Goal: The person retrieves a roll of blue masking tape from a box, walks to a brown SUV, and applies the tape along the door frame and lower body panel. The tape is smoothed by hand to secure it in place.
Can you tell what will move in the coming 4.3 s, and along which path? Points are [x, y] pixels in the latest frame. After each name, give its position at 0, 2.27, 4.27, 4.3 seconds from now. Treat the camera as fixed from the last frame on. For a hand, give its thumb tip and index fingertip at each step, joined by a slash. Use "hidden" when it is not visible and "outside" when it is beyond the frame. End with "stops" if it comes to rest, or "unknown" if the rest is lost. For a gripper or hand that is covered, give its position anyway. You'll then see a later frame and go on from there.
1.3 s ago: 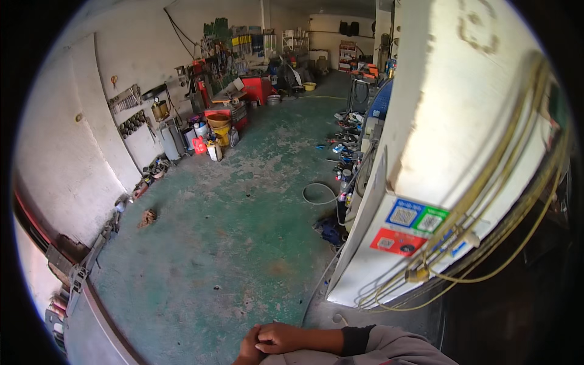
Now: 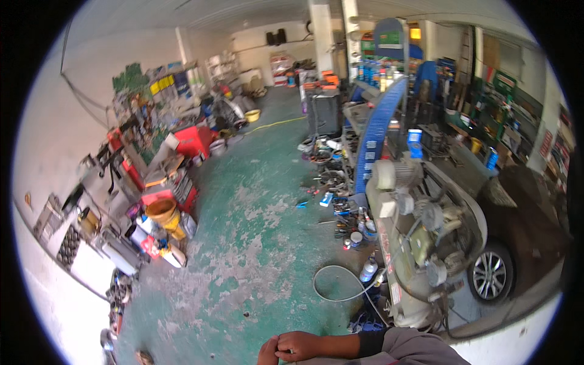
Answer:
left hand: [276, 341]/[276, 340] [242, 143]/[241, 144] [291, 102]/[291, 103] [292, 101]/[292, 102]
right hand: [277, 356]/[283, 353] [292, 159]/[295, 162] [317, 102]/[319, 104] [320, 105]/[322, 107]

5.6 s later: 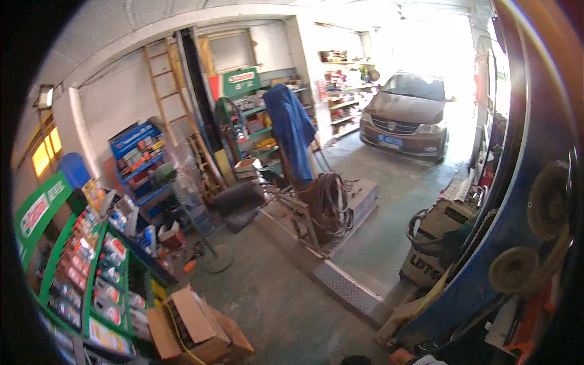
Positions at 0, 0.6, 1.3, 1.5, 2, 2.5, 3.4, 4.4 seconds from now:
left hand: outside [311, 291]/[308, 292] [355, 187]/[353, 189] [373, 173]/[371, 175] [361, 191]/[356, 195] [371, 181]/[366, 186] [357, 172]/[359, 174] [321, 158]/[322, 161]
right hand: [381, 362]/[383, 360] [385, 308]/[386, 312] [403, 226]/[405, 232] [411, 231]/[413, 238] [426, 223]/[428, 228] [424, 166]/[425, 168] [386, 157]/[386, 159] [334, 143]/[334, 145]

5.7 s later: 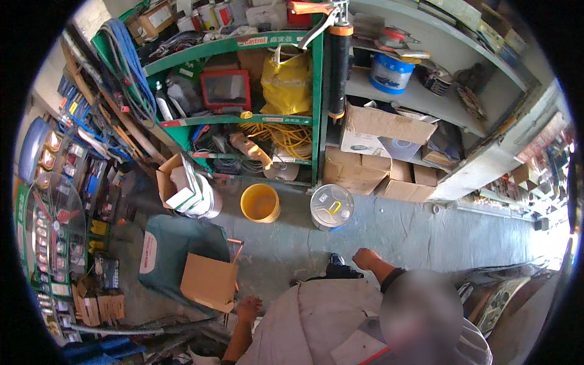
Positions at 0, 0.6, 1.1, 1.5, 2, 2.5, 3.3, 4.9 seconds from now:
open cardboard box of newspapers and tape: [385, 133] [385, 133] [385, 133] [385, 133] [387, 133] [388, 138] [391, 145] [397, 238]
loose folded newspaper sheet: hidden hidden hidden hidden [367, 115] [367, 117] [367, 129] [367, 232]
left hand: [256, 299]/[259, 302] [282, 243]/[292, 252] [248, 264]/[254, 266] [280, 253]/[290, 254] [271, 252]/[278, 253] [273, 244]/[280, 244] [270, 253]/[278, 252] [327, 257]/[327, 263]
right hand: [358, 264]/[358, 262] [286, 278]/[286, 263] [375, 163]/[383, 151] [383, 131]/[392, 121] [385, 138]/[392, 136] [392, 144]/[398, 139] [395, 157]/[388, 156] [399, 270]/[396, 267]

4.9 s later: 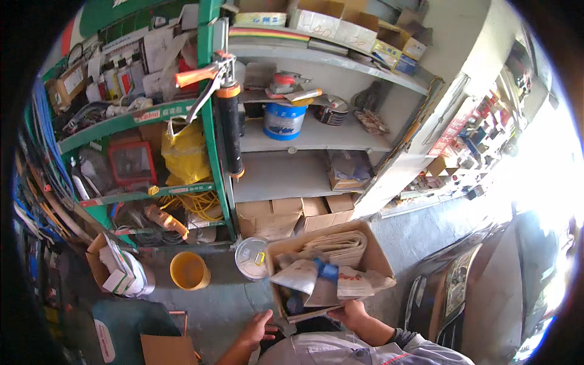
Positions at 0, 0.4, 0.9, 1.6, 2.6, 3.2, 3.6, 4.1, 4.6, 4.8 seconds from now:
open cardboard box of newspapers and tape: [328, 271] [288, 281] [281, 313] outside outside outside hidden hidden hidden hidden
loose folded newspaper sheet: [297, 276] [262, 305] [272, 343] outside outside outside outside hidden hidden hidden
left hand: [266, 311]/[269, 315] [265, 339]/[264, 343] outside outside outside outside outside outside outside outside
right hand: [341, 298]/[337, 297] [314, 320]/[314, 316] [325, 333]/[321, 328] [333, 363]/[331, 363] outside outside unknown

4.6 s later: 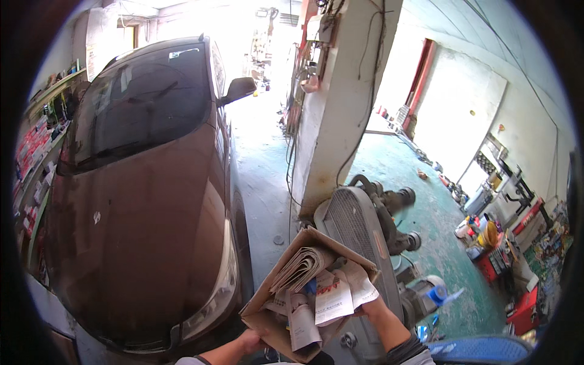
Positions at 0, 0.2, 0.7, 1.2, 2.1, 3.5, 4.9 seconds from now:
open cardboard box of newspapers and tape: [310, 294] [302, 259] [273, 197] [270, 169] [263, 131] [266, 120] [257, 93]
brown car side mirror: [240, 89] [240, 89] [240, 89] [240, 89] [224, 97] hidden hidden
loose folded newspaper sheet: [303, 324] [303, 285] [282, 215] [273, 176] hidden [266, 121] [257, 93]
left hand: [270, 330]/[271, 326] [273, 304]/[274, 302] [269, 229]/[271, 232] [266, 186]/[266, 189] [265, 137]/[266, 139] [264, 120]/[263, 124] [256, 92]/[255, 94]
right hand: [355, 286]/[350, 290] [339, 243]/[341, 252] [300, 177]/[303, 181] [286, 145]/[288, 150] [233, 86]/[234, 93] [318, 150]/[319, 154] [270, 89]/[272, 92]

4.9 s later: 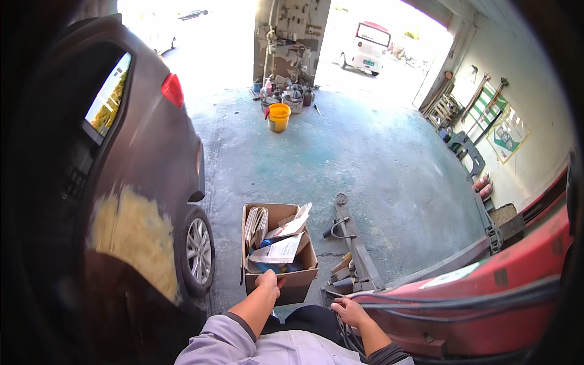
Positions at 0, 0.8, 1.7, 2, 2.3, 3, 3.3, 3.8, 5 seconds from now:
open cardboard box of newspapers and tape: [278, 249] [291, 183] [298, 198] [297, 190] stops
blue masking tape roll: hidden [303, 193] [302, 189] [301, 188] [301, 187] [304, 209] [306, 217] [307, 198] hidden
loose folded newspaper sheet: [278, 250] [292, 185] [302, 206] [297, 204] [301, 180] stops
left hand: [272, 273]/[271, 272] [287, 200]/[285, 202] [270, 231]/[267, 230] [268, 234]/[266, 233] [267, 234]/[266, 234] [267, 236]/[266, 236] [267, 236]/[266, 236] [269, 227]/[268, 228] [263, 229]/[262, 229]
right hand: [332, 305]/[335, 301] [346, 225]/[349, 231] [310, 213]/[316, 215] [302, 196]/[302, 199] [305, 171]/[311, 171] [298, 219]/[305, 216] [307, 227]/[313, 223] [310, 208]/[320, 206] [302, 201]/[303, 204]

